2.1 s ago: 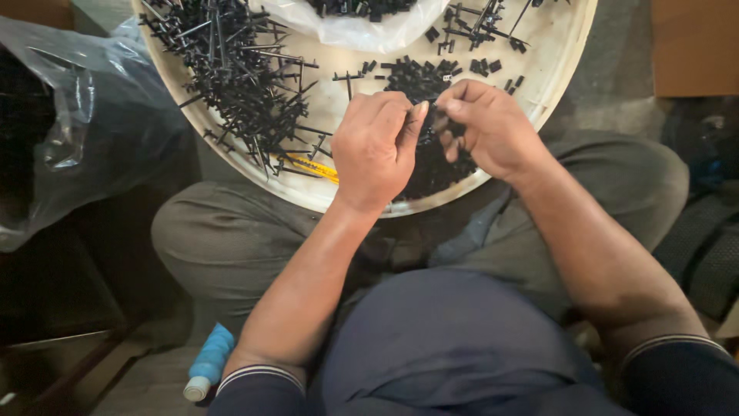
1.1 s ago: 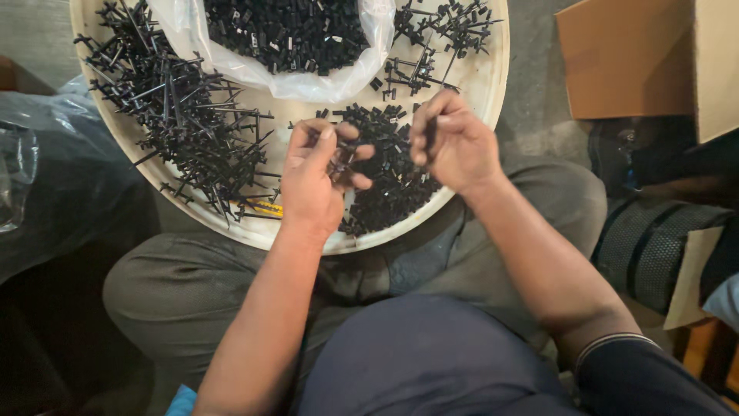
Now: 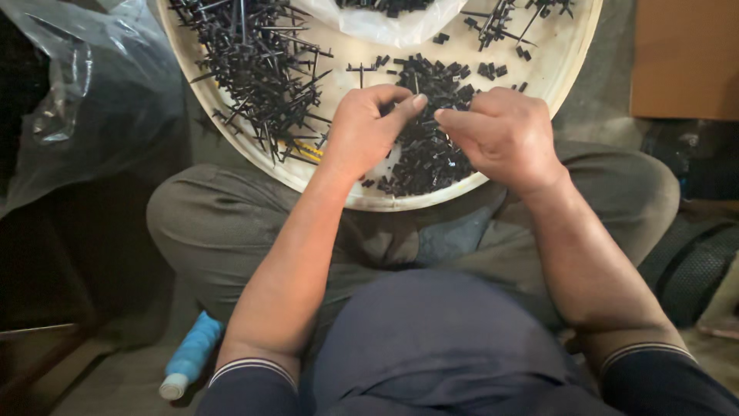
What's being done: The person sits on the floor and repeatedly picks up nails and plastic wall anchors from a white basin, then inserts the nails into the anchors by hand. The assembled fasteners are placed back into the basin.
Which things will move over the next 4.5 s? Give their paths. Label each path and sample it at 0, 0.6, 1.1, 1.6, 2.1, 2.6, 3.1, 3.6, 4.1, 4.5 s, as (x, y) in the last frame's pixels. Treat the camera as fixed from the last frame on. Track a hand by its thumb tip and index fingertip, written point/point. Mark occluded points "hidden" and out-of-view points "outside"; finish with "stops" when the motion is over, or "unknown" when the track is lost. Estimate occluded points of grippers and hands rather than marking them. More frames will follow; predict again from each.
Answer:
black plastic sprue with small anchors: (417, 95) (418, 95) (457, 100) (451, 92) (431, 94) (390, 90) (455, 108) (453, 95) (394, 102) (390, 98)
left hand: (421, 102)/(413, 102) (423, 101)/(415, 101) (445, 109)/(438, 98) (440, 100)/(432, 90) (421, 89)/(413, 96) (412, 78)/(405, 88) (451, 104)/(437, 105) (442, 99)/(426, 106) (374, 72)/(377, 72) (372, 59)/(381, 44)
right hand: (449, 129)/(444, 119) (448, 127)/(443, 121) (462, 100)/(459, 89) (489, 76)/(478, 81) (441, 108)/(451, 106) (478, 86)/(476, 79) (464, 75)/(466, 87) (449, 108)/(454, 105) (546, 66)/(533, 68) (523, 21)/(543, 15)

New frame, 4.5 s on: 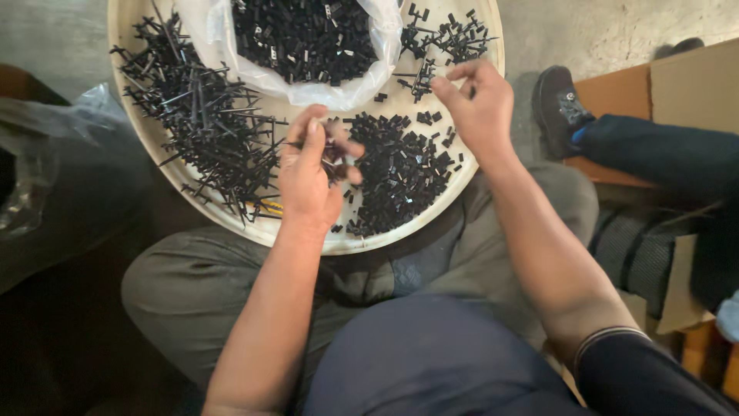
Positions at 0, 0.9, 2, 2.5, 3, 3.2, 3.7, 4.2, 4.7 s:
black plastic sprue with small anchors: hidden (405, 124) (369, 173) (334, 179) (354, 176) (363, 180) (374, 186) (368, 175) (359, 178)
left hand: (316, 126)/(322, 114) (377, 174)/(361, 148) (370, 189)/(364, 184) (334, 164)/(333, 177) (346, 178)/(333, 186) (359, 186)/(346, 193) (380, 200)/(367, 208) (364, 190)/(360, 190) (359, 191)/(352, 192)
right hand: (435, 85)/(451, 79) (415, 127)/(423, 135) (389, 138)/(387, 158) (362, 181)/(373, 178) (383, 167)/(377, 163) (372, 178)/(365, 166) (372, 163)/(382, 176) (370, 166)/(377, 178) (368, 178)/(371, 185)

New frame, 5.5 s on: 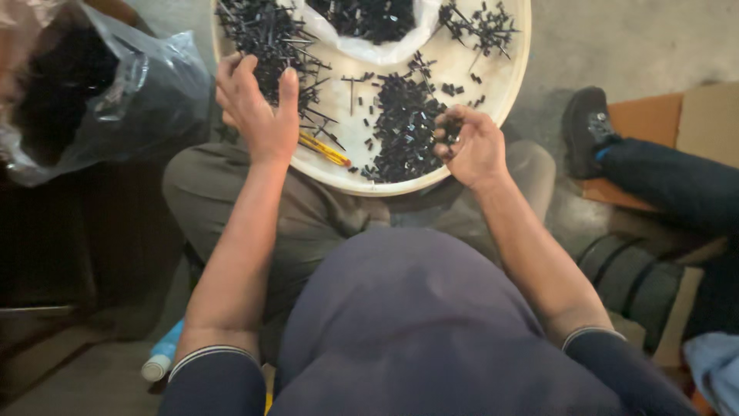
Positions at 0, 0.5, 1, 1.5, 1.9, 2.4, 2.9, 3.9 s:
black plastic sprue with small anchors: (420, 66) (420, 66) (419, 128) (413, 102) (418, 105) (400, 110) (394, 111) (420, 120)
left hand: (291, 76)/(256, 62) (298, 90)/(235, 59) (409, 126)/(417, 107) (408, 104)/(404, 105) (411, 107)/(408, 101) (397, 110)/(401, 108) (398, 111)/(395, 110) (419, 125)/(415, 120)
right hand: (466, 113)/(457, 119) (426, 102)/(437, 108) (421, 131)/(428, 138) (450, 103)/(444, 117) (453, 94)/(442, 108) (439, 109)/(435, 120) (438, 119)/(447, 126) (432, 124)/(430, 134)

